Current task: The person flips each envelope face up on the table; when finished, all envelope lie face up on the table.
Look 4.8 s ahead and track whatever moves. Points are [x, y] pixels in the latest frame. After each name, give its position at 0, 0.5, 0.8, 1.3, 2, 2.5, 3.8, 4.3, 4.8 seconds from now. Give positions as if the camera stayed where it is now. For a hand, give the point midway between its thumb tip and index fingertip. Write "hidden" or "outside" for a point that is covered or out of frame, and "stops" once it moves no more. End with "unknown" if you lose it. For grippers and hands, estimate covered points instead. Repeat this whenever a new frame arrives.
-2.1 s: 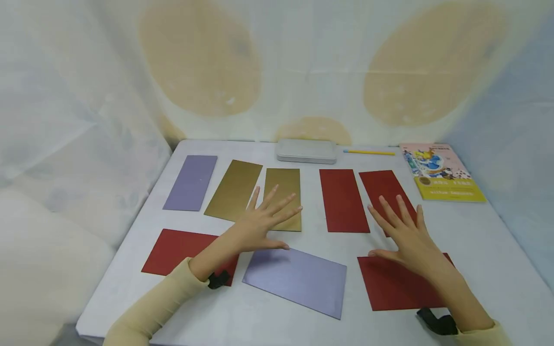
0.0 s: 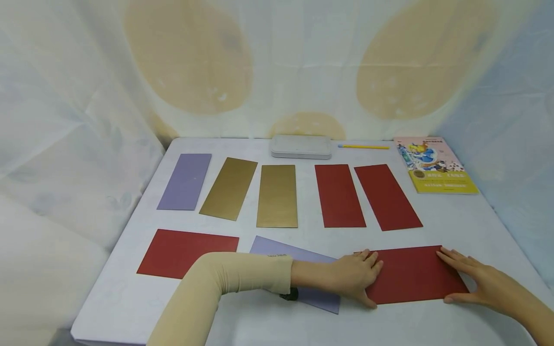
red envelope: [411, 274] [411, 274] [412, 277] [414, 273] [418, 268] [422, 254] [401, 245] [404, 262] [406, 268]
left hand: [380, 285] [381, 286] [384, 288] [380, 287] [384, 279] [381, 261] [364, 237] [365, 249] [365, 254]
right hand: [441, 277] [442, 279] [444, 281] [451, 280] [459, 257] [467, 253] [440, 234] [438, 253] [437, 260]

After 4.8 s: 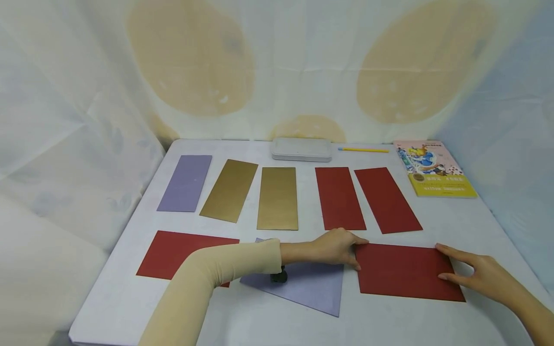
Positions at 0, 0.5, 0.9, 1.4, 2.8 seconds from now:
left hand: [366, 257] [366, 264] [367, 271] [371, 268] [393, 224]
right hand: [437, 263] [438, 266] [435, 269] [436, 263] [400, 184]

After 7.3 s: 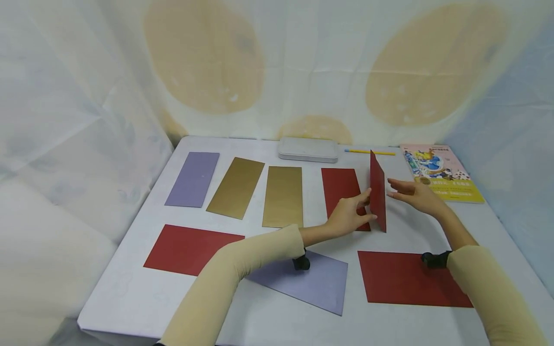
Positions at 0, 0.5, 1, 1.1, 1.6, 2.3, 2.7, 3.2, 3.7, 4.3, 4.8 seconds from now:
red envelope: [378, 190] [386, 196] [392, 201] stops
left hand: [375, 202] [380, 208] [384, 215] [383, 216] [384, 224] [390, 239] [388, 238] [352, 222] [338, 218] [336, 215] [333, 217]
right hand: [390, 186] [395, 196] [402, 201] [402, 202] [401, 204] [404, 214] [404, 214] [393, 200] [373, 187] [353, 185] [351, 190]

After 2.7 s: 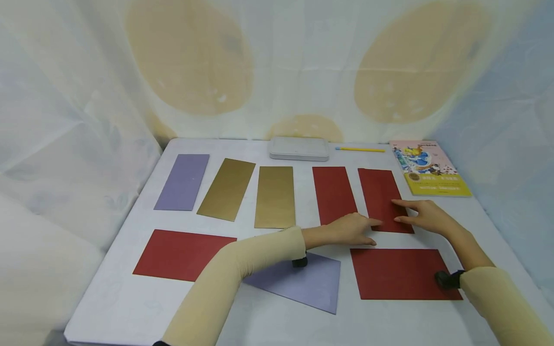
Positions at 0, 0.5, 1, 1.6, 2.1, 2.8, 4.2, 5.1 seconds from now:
left hand: [379, 235] [343, 221] [330, 217] [327, 214] [325, 215] stops
right hand: [395, 211] [383, 197] [363, 185] [344, 184] [343, 188] [343, 171] [348, 158] [344, 155]

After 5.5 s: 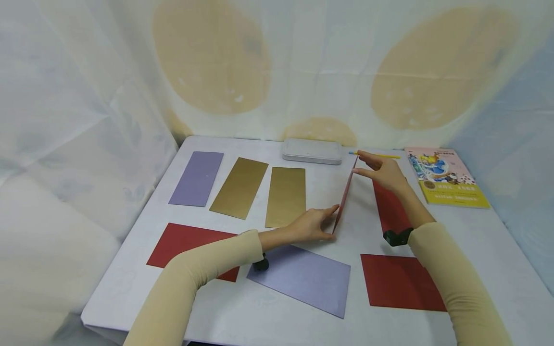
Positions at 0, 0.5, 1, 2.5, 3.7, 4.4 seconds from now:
left hand: [339, 221] [341, 211] [333, 208] [325, 214] [329, 228] [330, 230]
right hand: [357, 160] [352, 160] [349, 174] [349, 193] [354, 202] [350, 200]

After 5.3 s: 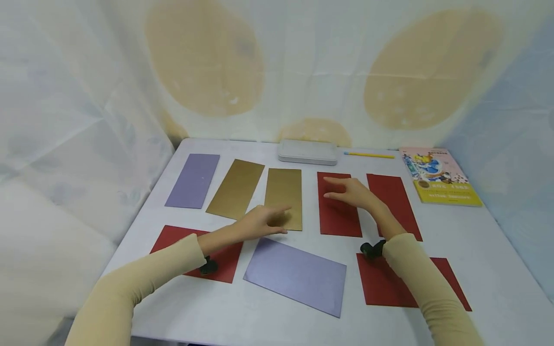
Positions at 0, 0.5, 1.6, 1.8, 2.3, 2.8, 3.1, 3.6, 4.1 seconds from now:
left hand: [291, 220] [274, 215] [271, 218] stops
right hand: [326, 187] [301, 187] [299, 174] [298, 175] [301, 169] [304, 163] [305, 160] [299, 159] [295, 158]

